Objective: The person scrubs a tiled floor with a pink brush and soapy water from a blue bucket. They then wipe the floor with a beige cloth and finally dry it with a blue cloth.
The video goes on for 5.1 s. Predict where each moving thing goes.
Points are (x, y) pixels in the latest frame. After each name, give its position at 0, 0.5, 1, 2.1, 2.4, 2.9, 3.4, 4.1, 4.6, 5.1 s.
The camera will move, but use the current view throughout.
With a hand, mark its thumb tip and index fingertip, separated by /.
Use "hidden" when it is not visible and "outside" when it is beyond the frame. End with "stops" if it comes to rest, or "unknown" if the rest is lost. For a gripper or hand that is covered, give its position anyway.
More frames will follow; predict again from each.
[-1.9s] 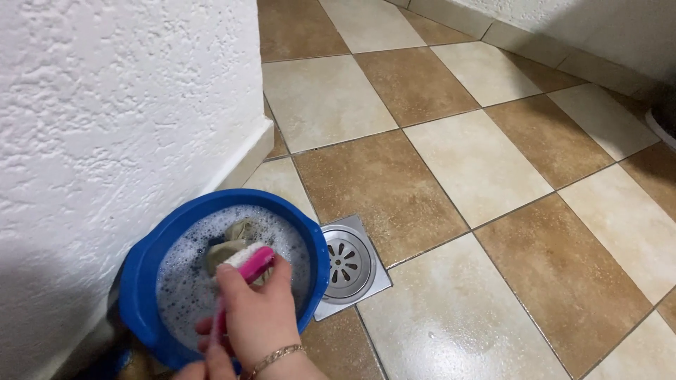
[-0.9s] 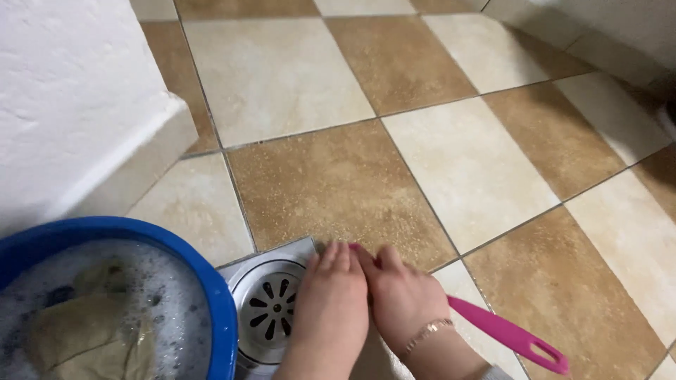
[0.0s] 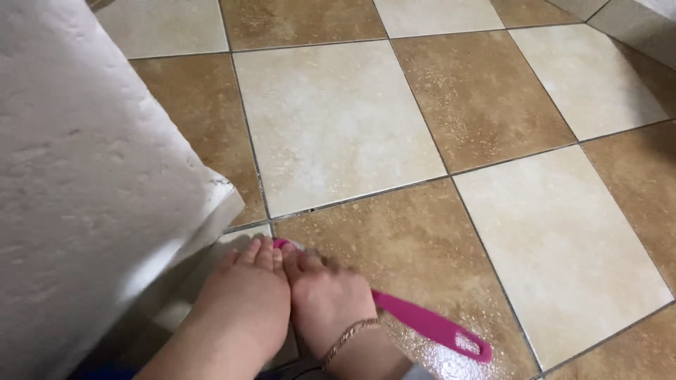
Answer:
pink scrub brush: (382, 301) (438, 274) (437, 254) outside (513, 325) (541, 367) (420, 282) outside outside outside
left hand: (274, 292)/(281, 247) (339, 250)/(341, 219) (336, 256)/(336, 211) (466, 355)/(458, 316) (409, 306)/(416, 261) (439, 302)/(435, 254) (326, 253)/(332, 222) outside unknown
right hand: (296, 280)/(289, 251) (368, 245)/(352, 238) (362, 231)/(343, 220) (481, 376)/(463, 328) (432, 285)/(411, 268) (456, 305)/(438, 266) (356, 249)/(342, 256) outside unknown

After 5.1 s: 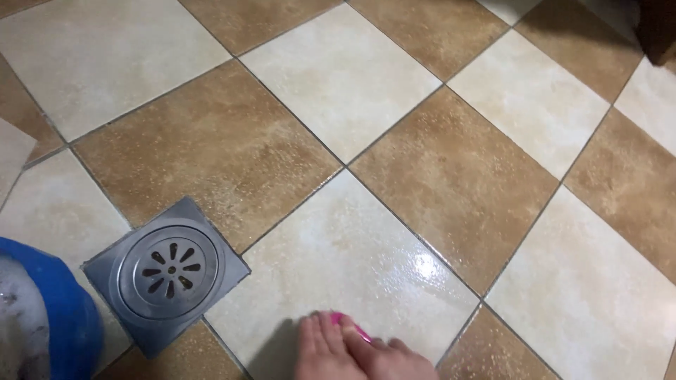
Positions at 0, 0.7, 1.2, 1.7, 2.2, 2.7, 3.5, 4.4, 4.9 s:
pink scrub brush: (357, 331) (415, 350) outside outside outside outside outside (320, 360) (309, 346)
left hand: (355, 350)/(344, 318) (328, 304)/(330, 265) outside outside/(496, 370) outside outside/(479, 369) outside/(370, 352) outside/(217, 359) (200, 338)/(208, 308)
right hand: (342, 358)/(341, 317) (352, 302)/(346, 270) outside outside/(496, 376) outside outside (392, 378)/(377, 333) (225, 379)/(215, 359) (212, 343)/(205, 324)

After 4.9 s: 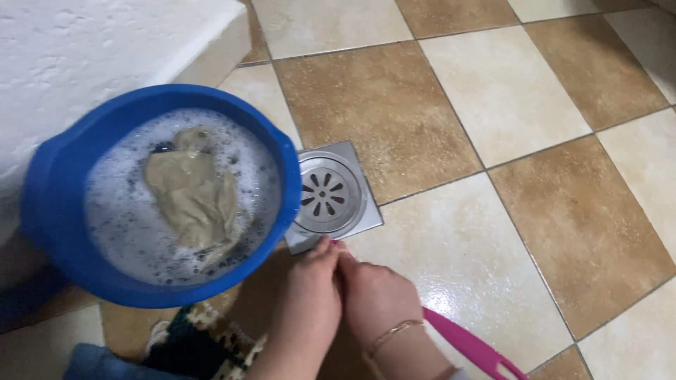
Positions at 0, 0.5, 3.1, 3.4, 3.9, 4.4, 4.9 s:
pink scrub brush: (429, 315) (360, 284) (167, 342) (387, 299) (328, 298) (310, 254) (303, 246)
blue plastic bucket: (161, 196) (213, 201) outside outside hidden hidden hidden
left hand: (333, 267)/(341, 246) (159, 292)/(158, 286) outside (253, 336)/(267, 280) (235, 303)/(242, 246) (207, 239)/(226, 201) (191, 249)/(213, 209)
right hand: (346, 276)/(335, 258) (313, 181)/(327, 186) (155, 366)/(164, 299) (301, 290)/(278, 259) (254, 276)/(243, 244) (232, 234)/(229, 219) (220, 231)/(213, 210)

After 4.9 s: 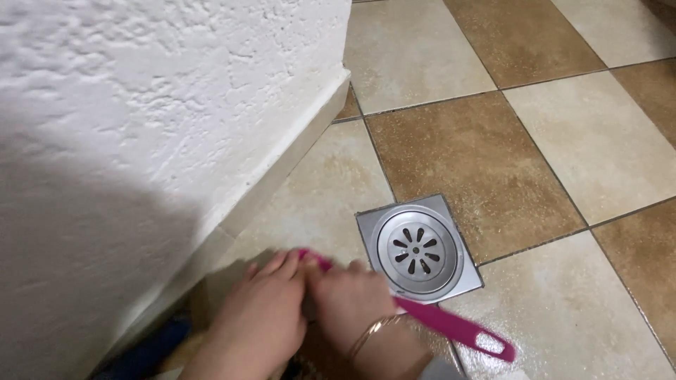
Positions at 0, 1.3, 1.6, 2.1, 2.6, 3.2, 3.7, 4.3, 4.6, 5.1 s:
pink scrub brush: (406, 305) (342, 262) (400, 202) (537, 212) (542, 250) (472, 291) (542, 311) (545, 243) (588, 327) (438, 315)
left hand: (295, 303)/(312, 260) (265, 280)/(262, 232) (323, 198)/(326, 176) (433, 193)/(429, 185) (432, 224)/(442, 216) (355, 263)/(369, 245) (438, 255)/(442, 261) (430, 229)/(432, 234) (462, 264)/(468, 267) (423, 313)/(422, 319)
right hand: (323, 285)/(313, 262) (263, 255)/(261, 239) (325, 188)/(321, 187) (451, 176)/(442, 189) (461, 211)/(447, 205) (389, 276)/(370, 244) (458, 281)/(443, 263) (452, 245)/(438, 233) (488, 292)/(466, 257) (412, 341)/(418, 289)

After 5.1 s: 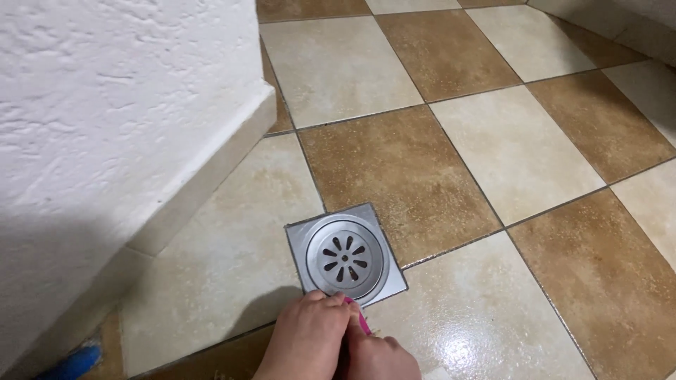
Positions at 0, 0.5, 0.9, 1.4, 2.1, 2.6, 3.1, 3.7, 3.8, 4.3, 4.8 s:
pink scrub brush: (361, 320) outside outside hidden hidden hidden hidden hidden hidden hidden hidden
left hand: (348, 320)/(349, 325) (306, 356)/(310, 351) outside outside outside outside outside outside outside outside outside
right hand: (339, 348)/(348, 297) (323, 377)/(313, 355) outside outside outside outside outside outside outside outside outside

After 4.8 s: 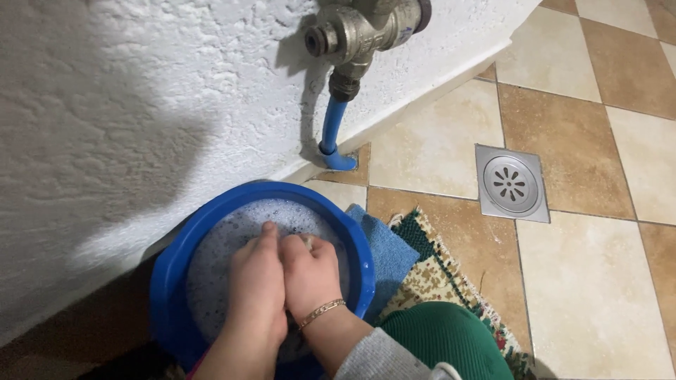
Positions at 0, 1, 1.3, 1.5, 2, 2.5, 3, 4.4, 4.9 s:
beige cloth: (296, 248) (265, 258) (398, 229) (511, 234) (590, 227) (594, 229) (599, 226) (473, 154) (522, 160)
left hand: (270, 224)/(291, 237) (233, 224)/(223, 231) (356, 202)/(338, 205) (484, 195)/(465, 195) (594, 241)/(550, 205) (556, 197)/(550, 190) (543, 186)/(564, 186) (482, 154)/(464, 130) (525, 161)/(519, 133)
right hand: (289, 246)/(305, 265) (308, 240)/(317, 235) (462, 234)/(467, 233) (566, 253)/(567, 251) (637, 230)/(634, 231) (647, 242)/(645, 240) (670, 250)/(672, 246) (487, 131)/(479, 112) (544, 131)/(559, 121)

